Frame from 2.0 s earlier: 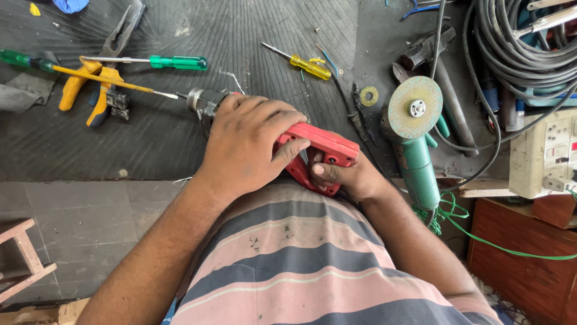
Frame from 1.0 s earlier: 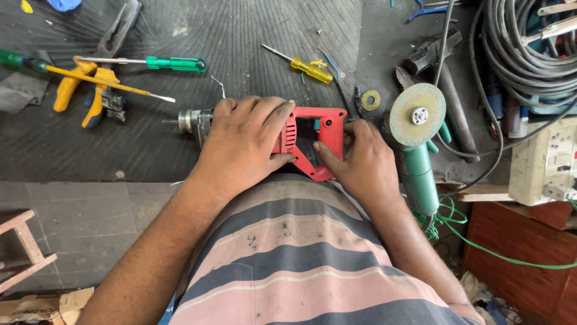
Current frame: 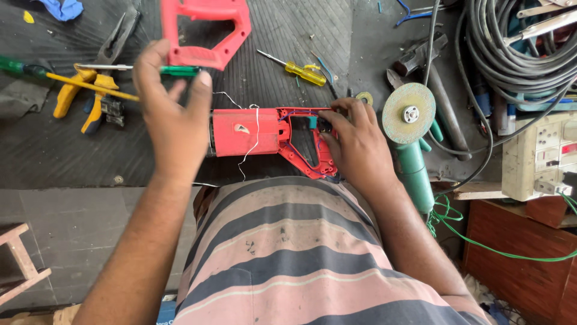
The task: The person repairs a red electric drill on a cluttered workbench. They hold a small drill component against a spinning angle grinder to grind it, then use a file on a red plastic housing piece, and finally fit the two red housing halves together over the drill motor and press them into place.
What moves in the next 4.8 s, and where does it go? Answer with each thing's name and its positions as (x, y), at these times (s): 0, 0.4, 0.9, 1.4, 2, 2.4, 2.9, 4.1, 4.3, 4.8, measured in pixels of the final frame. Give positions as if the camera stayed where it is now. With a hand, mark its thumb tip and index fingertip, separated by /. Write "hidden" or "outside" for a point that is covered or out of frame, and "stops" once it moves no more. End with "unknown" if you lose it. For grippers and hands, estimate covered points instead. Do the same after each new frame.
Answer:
black and teal trigger switch: (319, 124) (335, 124) (312, 194) (293, 209) (300, 210) (319, 152) (310, 137) (325, 126) (327, 124) (317, 121)
green angle grinder: (410, 144) (410, 144) (410, 144) (410, 144) (410, 144) (410, 144) (388, 134) (376, 135) stops
left hand: (205, 77)/(170, 43) (280, 133)/(277, 109) (278, 130)/(276, 108) (273, 248)/(286, 194) (287, 230)/(303, 204) (311, 155)/(325, 142) (306, 139)/(314, 124) (328, 143)/(337, 128) (329, 142)/(340, 126) (318, 133)/(326, 110)
right hand: (326, 140)/(324, 114) (338, 137)/(339, 116) (317, 213)/(306, 182) (293, 228)/(288, 193) (320, 216)/(304, 200) (378, 171)/(409, 164) (363, 151)/(400, 129) (357, 160)/(382, 127) stops

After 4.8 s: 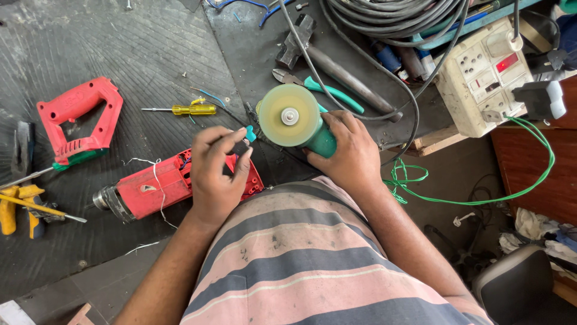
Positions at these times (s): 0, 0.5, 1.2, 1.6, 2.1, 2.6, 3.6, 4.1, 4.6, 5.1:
black and teal trigger switch: (245, 140) (238, 137) (228, 132) (264, 143) (265, 138) (267, 137) (269, 135) (269, 136) (249, 128) (244, 135)
left hand: (249, 152)/(239, 131) (227, 140)/(236, 124) (224, 144)/(218, 122) (261, 155)/(261, 141) (264, 151)/(265, 136) (268, 148)/(268, 133) (269, 145)/(269, 132) (269, 146)/(268, 134) (250, 141)/(242, 125) (230, 141)/(244, 128)

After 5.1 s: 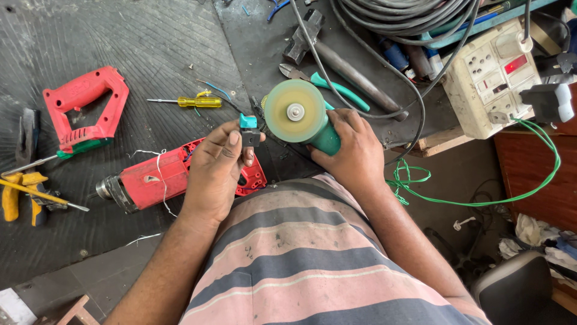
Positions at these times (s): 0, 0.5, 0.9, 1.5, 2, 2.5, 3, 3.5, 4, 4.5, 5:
black and teal trigger switch: (249, 130) (247, 131) (261, 134) (267, 129) (268, 130) (258, 125) (260, 160) (288, 191) (289, 199) (298, 196) (297, 210)
green angle grinder: (312, 125) (312, 124) (312, 124) (312, 124) (311, 125) (312, 124) (322, 132) stops
left hand: (234, 135)/(248, 123) (234, 134)/(253, 121) (262, 146)/(255, 132) (265, 140)/(267, 130) (267, 140)/(266, 129) (261, 139)/(257, 126) (241, 160)/(255, 152) (286, 204)/(289, 185) (288, 210)/(294, 188) (299, 224)/(295, 190) (297, 231)/(291, 197)
right hand: (312, 151)/(326, 112) (312, 151)/(325, 112) (313, 152)/(326, 113) (313, 153)/(326, 114) (312, 152)/(325, 113) (312, 151)/(325, 112) (319, 151)/(344, 123) (297, 195)/(300, 186) (309, 183)/(313, 193) (305, 203)/(308, 193) (311, 195)/(317, 202)

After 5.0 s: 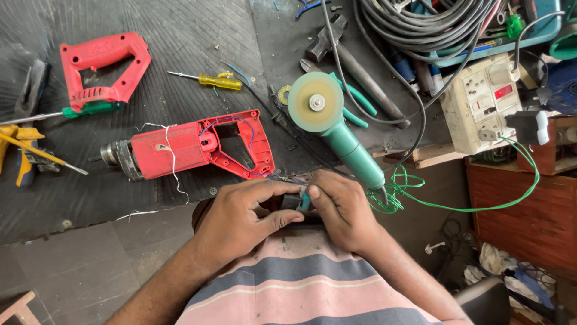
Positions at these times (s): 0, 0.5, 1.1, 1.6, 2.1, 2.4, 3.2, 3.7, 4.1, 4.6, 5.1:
black and teal trigger switch: (298, 201) (285, 194) (285, 190) (267, 154) (265, 140) (264, 136) (279, 125) (280, 126) (281, 127) (276, 119) (282, 122)
green angle grinder: (334, 129) (334, 129) (334, 129) (323, 124) (318, 123) stops
left hand: (299, 219)/(296, 187) (270, 192)/(284, 187) (268, 184)/(284, 181) (254, 157)/(270, 147) (259, 145)/(259, 130) (263, 143)/(259, 128) (271, 140)/(273, 127) (272, 140)/(274, 127) (273, 140)/(276, 127) (269, 132)/(269, 120) (274, 135)/(276, 119)
right hand: (313, 189)/(317, 197) (292, 213)/(298, 181) (321, 177)/(310, 176) (318, 153)/(339, 117) (312, 151)/(333, 116) stops

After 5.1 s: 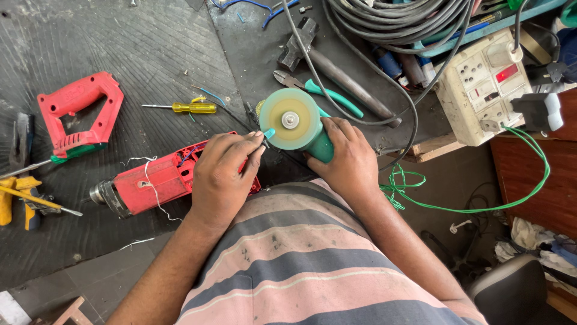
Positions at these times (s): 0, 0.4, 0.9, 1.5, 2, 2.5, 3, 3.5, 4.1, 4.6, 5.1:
black and teal trigger switch: (266, 136) (269, 141) (241, 130) (252, 143) (266, 137) (263, 134) (264, 134) (261, 130) (273, 173) (269, 211) (234, 219)
green angle grinder: (306, 132) (305, 131) (307, 130) (307, 130) (306, 130) (306, 130) (306, 130) (306, 130) (315, 145) stops
left hand: (260, 149)/(259, 135) (263, 156)/(263, 142) (239, 145)/(227, 125) (246, 157)/(243, 139) (262, 152)/(259, 140) (260, 150)/(257, 138) (260, 149)/(258, 138) (255, 144)/(249, 132) (253, 178)/(264, 166) (272, 229)/(259, 217) (224, 237)/(225, 230)
right hand: (309, 158)/(323, 118) (308, 159)/(322, 119) (308, 156)/(327, 123) (308, 155)/(328, 123) (308, 156)/(327, 123) (309, 157)/(327, 123) (309, 158)/(327, 122) (311, 156)/(333, 120) (282, 180)/(279, 163) (259, 183)/(267, 199) (239, 235)/(238, 208)

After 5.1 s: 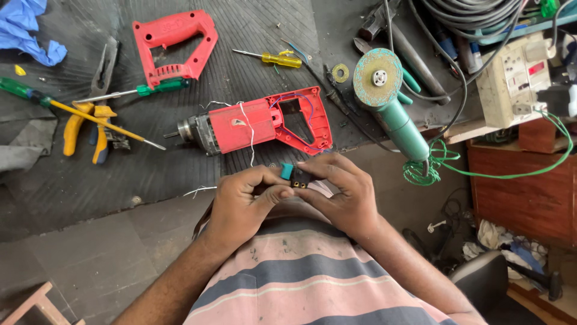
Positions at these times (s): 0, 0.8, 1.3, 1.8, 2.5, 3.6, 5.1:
red electric drill body: (255, 124) (255, 124) (255, 124) (255, 125) (254, 133) (248, 135) hidden
black and teal trigger switch: (296, 175) (264, 210) (318, 140) (307, 109) (300, 114) (293, 116) (293, 118)
left hand: (287, 191)/(282, 188) (256, 223)/(278, 160) (257, 169)/(260, 157) (274, 130)/(275, 118) (280, 148)/(280, 90) (279, 147)/(274, 113) unknown
right hand: (298, 191)/(304, 164) (266, 212)/(265, 199) (320, 152)/(325, 130) (315, 120)/(313, 99) (311, 125)/(306, 105) (301, 127)/(300, 110) (301, 130)/(301, 112)

